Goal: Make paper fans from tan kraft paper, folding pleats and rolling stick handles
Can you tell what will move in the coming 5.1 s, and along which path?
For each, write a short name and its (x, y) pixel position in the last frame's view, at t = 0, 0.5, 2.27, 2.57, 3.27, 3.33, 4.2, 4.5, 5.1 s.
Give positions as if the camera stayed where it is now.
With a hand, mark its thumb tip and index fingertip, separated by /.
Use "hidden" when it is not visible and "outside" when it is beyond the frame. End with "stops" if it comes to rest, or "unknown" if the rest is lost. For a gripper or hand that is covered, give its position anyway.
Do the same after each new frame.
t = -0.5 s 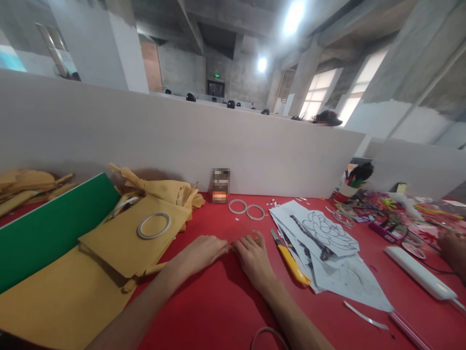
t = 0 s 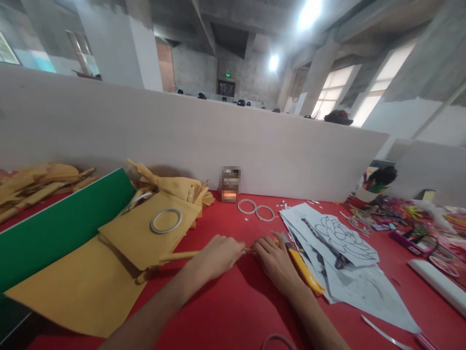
rolled tan paper stick: (208, 253) (198, 239) (159, 193) stops
white tape ring: (166, 221) (166, 221) (148, 222) (139, 220) (96, 226) stops
left hand: (242, 252)/(236, 258) (227, 245)/(227, 244) (167, 229)/(170, 216) (162, 225)/(165, 212) (179, 218)/(183, 206) (190, 223)/(195, 205) (194, 225)/(200, 206) (192, 224)/(195, 214) (187, 246)/(198, 218)
right hand: (256, 249)/(252, 252) (251, 246)/(250, 253) (189, 217)/(193, 215) (197, 213)/(196, 211) (201, 219)/(203, 214) (201, 220)/(203, 215) (183, 235)/(187, 235) unknown

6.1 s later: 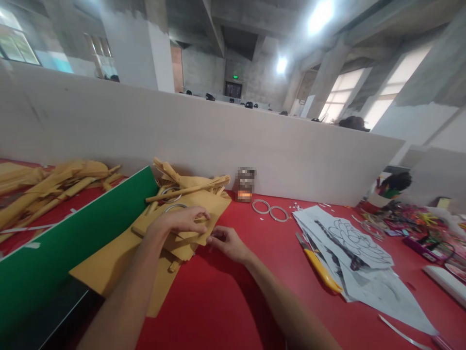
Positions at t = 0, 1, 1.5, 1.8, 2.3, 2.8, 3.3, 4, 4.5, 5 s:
tan kraft paper sheet: hidden hidden hidden (204, 222) (203, 221) (247, 201) (253, 239) (250, 226) (256, 228) (263, 238)
left hand: (206, 230)/(209, 219) (208, 243)/(209, 227) (206, 241)/(207, 232) (201, 233)/(204, 232) (202, 236)/(202, 223) (197, 228)/(191, 207) (209, 235)/(218, 222) (243, 245)/(248, 248) (236, 237)/(237, 238) (242, 250)/(251, 252)
right hand: (206, 239)/(207, 241) (208, 239)/(205, 238) (207, 239)/(206, 240) (210, 238)/(218, 223) (218, 225)/(211, 223) (264, 208)/(261, 208) (276, 263)/(265, 259) (276, 250)/(271, 243) (271, 249)/(270, 255) (252, 267)/(251, 264)

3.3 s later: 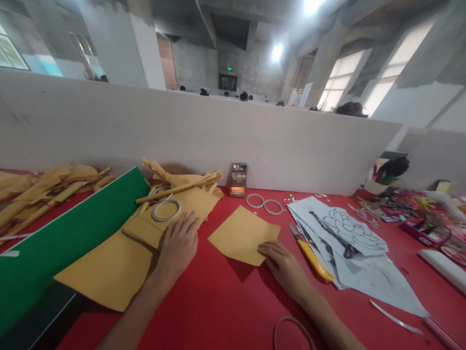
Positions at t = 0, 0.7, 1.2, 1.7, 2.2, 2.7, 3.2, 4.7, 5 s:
tan kraft paper sheet: (244, 234) (242, 222) (248, 224) (254, 234) (253, 235) (249, 228) (238, 229) (231, 233) (232, 235)
left hand: (199, 233)/(208, 220) (234, 241)/(239, 243) (226, 234)/(228, 235) (232, 246)/(241, 248) (232, 246)/(241, 248) (232, 244)/(236, 243) (225, 230)/(225, 226) (240, 258)/(245, 255) (235, 247)/(237, 248)
right hand: (267, 258)/(256, 254) (268, 244)/(263, 238) (263, 244)/(262, 249) (242, 263)/(241, 259) (245, 259)/(242, 259) (266, 243)/(259, 241) (264, 242)/(267, 223) (261, 247)/(255, 238) (257, 251)/(261, 228)

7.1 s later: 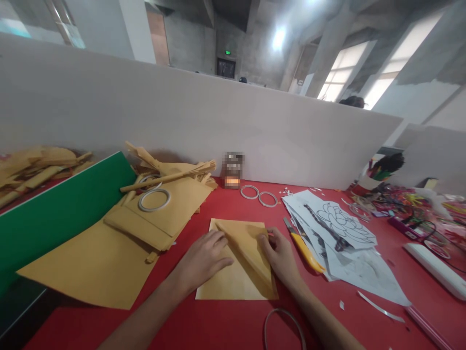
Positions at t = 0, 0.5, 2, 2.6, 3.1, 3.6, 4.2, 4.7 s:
tan kraft paper sheet: (237, 261) (239, 258) (238, 259) (240, 256) (240, 258) (247, 257) (263, 257) (268, 262)
left hand: (231, 258)/(229, 245) (229, 257)/(224, 241) (230, 257)/(223, 238) stops
right hand: (259, 235)/(260, 239) (263, 228)/(268, 236) (238, 223)/(240, 225) (245, 218)/(245, 223) (255, 216)/(254, 222) (271, 214)/(270, 219) (313, 234)/(312, 241) (327, 249)/(327, 258)

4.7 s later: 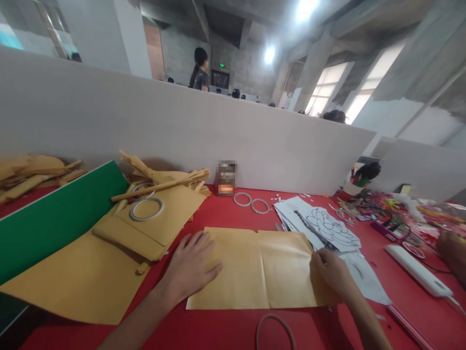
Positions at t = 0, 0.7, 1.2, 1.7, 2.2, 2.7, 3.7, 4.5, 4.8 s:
tan kraft paper sheet: (261, 268) (243, 263) (233, 256) (221, 269) (223, 268) (224, 260) (217, 262) (219, 251) (215, 261)
left hand: (217, 262)/(216, 245) (214, 250)/(214, 229) (216, 243)/(217, 250) (215, 240)/(214, 241) (211, 235)/(206, 230) (207, 233)/(205, 229) (204, 235)/(204, 231) (205, 237)/(205, 232) (207, 233)/(204, 225)
right hand: (316, 254)/(316, 262) (284, 225)/(283, 229) (268, 181)/(264, 182) (216, 245)/(215, 233) (250, 229)/(253, 217) (260, 229)/(260, 216) (239, 183)/(242, 180) (237, 170)/(240, 173) (231, 218)/(229, 214)

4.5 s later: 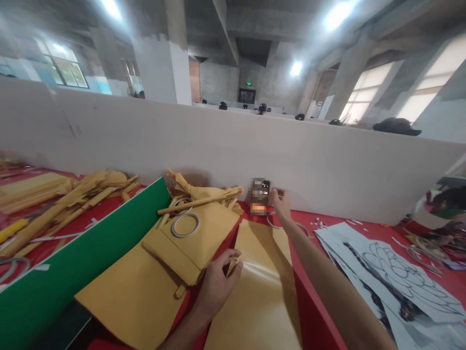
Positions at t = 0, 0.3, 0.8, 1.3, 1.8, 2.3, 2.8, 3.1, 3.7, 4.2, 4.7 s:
tan kraft paper sheet: (258, 284) (255, 296) (262, 308) (260, 306) (264, 307) (264, 307) (261, 305) (260, 303) (259, 300) (262, 302) (263, 302)
left hand: (242, 264)/(242, 256) (246, 261)/(241, 249) (253, 272)/(249, 256) (250, 273)/(249, 268) (251, 273)/(253, 276) (244, 277)/(249, 282) (239, 273)/(245, 279) (237, 269)/(242, 276) (235, 268)/(241, 273) stops
right hand: (274, 188)/(275, 190) (272, 246)/(268, 239) (262, 282)/(258, 268) (264, 275)/(259, 280) (261, 274)/(256, 282) (259, 278)/(257, 285) (265, 275)/(264, 284) (274, 278)/(273, 284) (285, 278)/(282, 283) (291, 275)/(289, 281) (298, 273)/(294, 278)

